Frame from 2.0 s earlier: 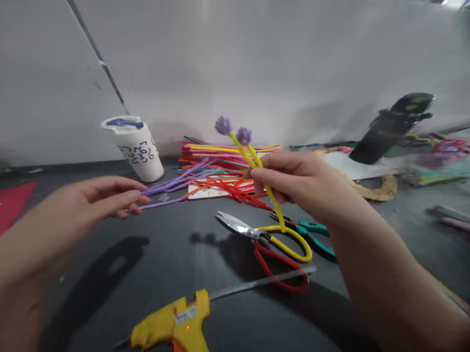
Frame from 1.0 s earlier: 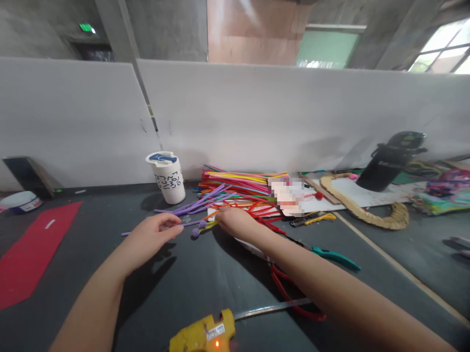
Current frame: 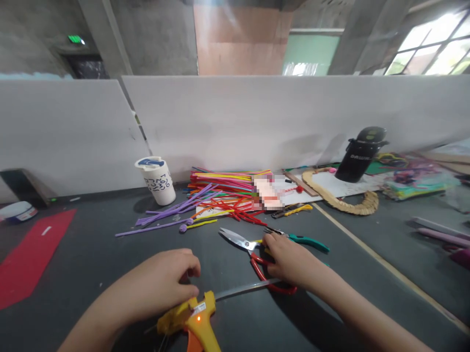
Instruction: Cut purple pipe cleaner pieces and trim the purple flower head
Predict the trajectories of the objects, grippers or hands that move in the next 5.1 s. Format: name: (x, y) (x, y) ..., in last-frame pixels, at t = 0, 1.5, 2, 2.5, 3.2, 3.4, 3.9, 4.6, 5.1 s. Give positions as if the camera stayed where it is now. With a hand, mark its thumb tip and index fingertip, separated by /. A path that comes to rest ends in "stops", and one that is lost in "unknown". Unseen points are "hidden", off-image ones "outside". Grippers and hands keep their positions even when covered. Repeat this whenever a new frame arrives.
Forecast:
red and yellow handled scissors: (254, 249) (279, 224) (269, 214) (281, 252) (255, 232) (253, 222) (263, 206) (254, 194) (244, 200)
yellow hot glue gun: (193, 315) (248, 277) (313, 255) stops
purple pipe cleaner: (151, 229) (151, 229) (151, 229) (145, 231) (186, 250) (208, 259) (220, 267) (194, 231) (215, 241)
left hand: (194, 298)/(200, 292) (292, 304)/(285, 294) unknown
right hand: (274, 263)/(266, 254) (286, 231)/(283, 227) (276, 221)/(274, 218) (284, 262)/(286, 262) (245, 251)/(252, 248) (235, 246)/(239, 243) (240, 239)/(250, 230) (234, 222)/(235, 240) (226, 224)/(227, 252)

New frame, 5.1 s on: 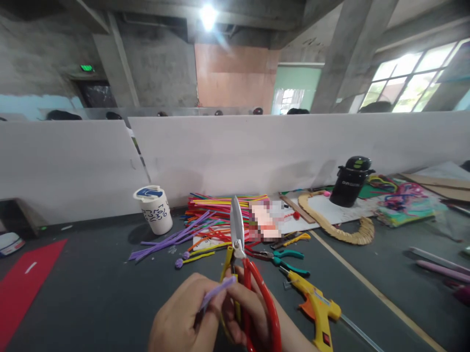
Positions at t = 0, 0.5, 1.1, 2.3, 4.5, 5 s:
red and yellow handled scissors: (242, 259) (240, 256) (243, 253) (243, 272) (224, 310) (225, 313)
purple pipe cleaner: (213, 293) (187, 298) (202, 276) (194, 304) (197, 273) (197, 274)
right hand: (225, 275)/(225, 305) (227, 282)/(233, 289) (242, 271)/(237, 294) (234, 294)/(242, 293) (215, 339)/(229, 339) (215, 343)/(227, 344)

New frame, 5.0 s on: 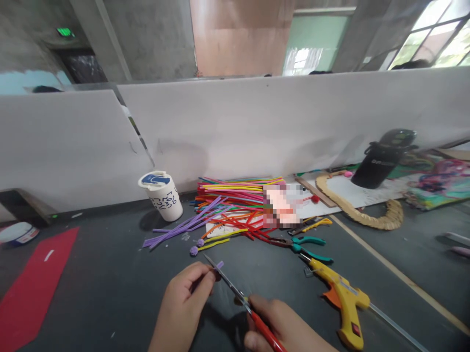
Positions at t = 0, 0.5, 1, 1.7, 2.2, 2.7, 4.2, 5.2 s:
red and yellow handled scissors: (249, 308) (251, 307) (249, 309) (250, 306) (248, 305) (247, 302) (251, 298) (253, 305)
purple pipe cleaner: (217, 269) (218, 270) (218, 271) (221, 287) (221, 289) (219, 287) (215, 266) (221, 269)
left hand: (215, 273)/(217, 291) (215, 274)/(217, 293) (216, 273)/(217, 292) (223, 278)/(226, 292) (221, 282)/(226, 292) (219, 277)/(223, 288) (213, 265)/(214, 278) (220, 269)/(221, 278)
right hand: (243, 343)/(253, 337) (246, 346)/(255, 331) (244, 342)/(253, 340) (241, 315)/(261, 336) (237, 302)/(261, 340) (242, 299)/(260, 335) (247, 319)/(264, 328) (249, 325)/(263, 337)

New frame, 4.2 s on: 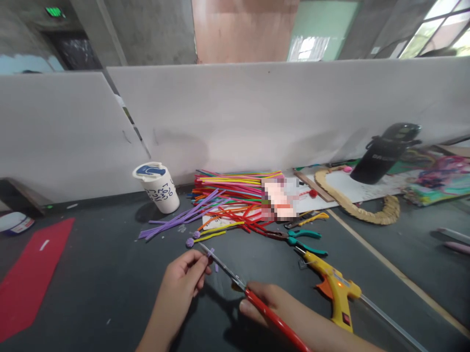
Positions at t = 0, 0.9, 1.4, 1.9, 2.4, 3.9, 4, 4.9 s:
purple pipe cleaner: (209, 257) (215, 260) (221, 265) (217, 274) (212, 259) (214, 261) (214, 261) (217, 271)
left hand: (208, 256)/(209, 269) (214, 261)/(215, 269) (222, 264)/(222, 275) (219, 267)/(218, 279) (214, 257)/(217, 266) (216, 261)/(215, 271) (216, 261)/(215, 271) (221, 266)/(220, 276)
right hand: (240, 308)/(257, 317) (242, 315)/(255, 325) (241, 311)/(257, 327) unknown

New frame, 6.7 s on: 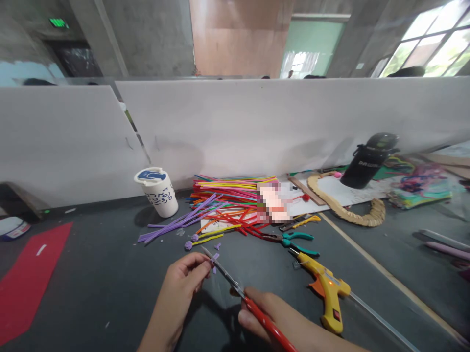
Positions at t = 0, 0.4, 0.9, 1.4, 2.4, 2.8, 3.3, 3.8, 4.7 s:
red and yellow handled scissors: (243, 296) (242, 298) (242, 298) (242, 296) (243, 293) (242, 293) (242, 296) (244, 298) (243, 283)
purple pipe cleaner: (213, 260) (215, 261) (215, 261) (218, 273) (210, 259) (211, 261) (213, 262) (218, 265) (208, 261)
left hand: (212, 260)/(214, 268) (213, 262)/(213, 273) (214, 262)/(214, 274) (221, 267)/(219, 279) (213, 261)/(213, 270) (213, 262)/(212, 273) (215, 263)/(213, 275) (221, 266)/(218, 280) (214, 258)/(216, 269)
right hand: (238, 322)/(249, 323) (235, 322)/(249, 324) (234, 320)/(249, 326) (232, 302)/(253, 326) (238, 312)/(247, 319) (237, 312)/(247, 319) (237, 314)/(248, 323) (236, 312)/(249, 328) (238, 299)/(248, 304)

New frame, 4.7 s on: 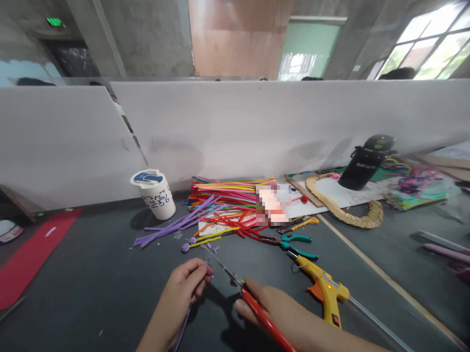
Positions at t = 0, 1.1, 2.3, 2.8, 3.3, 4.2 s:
red and yellow handled scissors: (241, 288) (239, 297) (240, 301) (246, 279) (242, 296) (241, 300)
left hand: (211, 263)/(213, 274) (208, 264)/(208, 279) (214, 269)/(213, 284) (212, 264)/(215, 273) (208, 260)/(206, 265) (209, 266)/(209, 273)
right hand: (236, 305)/(246, 309) (235, 316)/(246, 325) (234, 313)/(248, 333) (238, 285)/(253, 307) (238, 314)/(248, 322) (235, 319)/(248, 328)

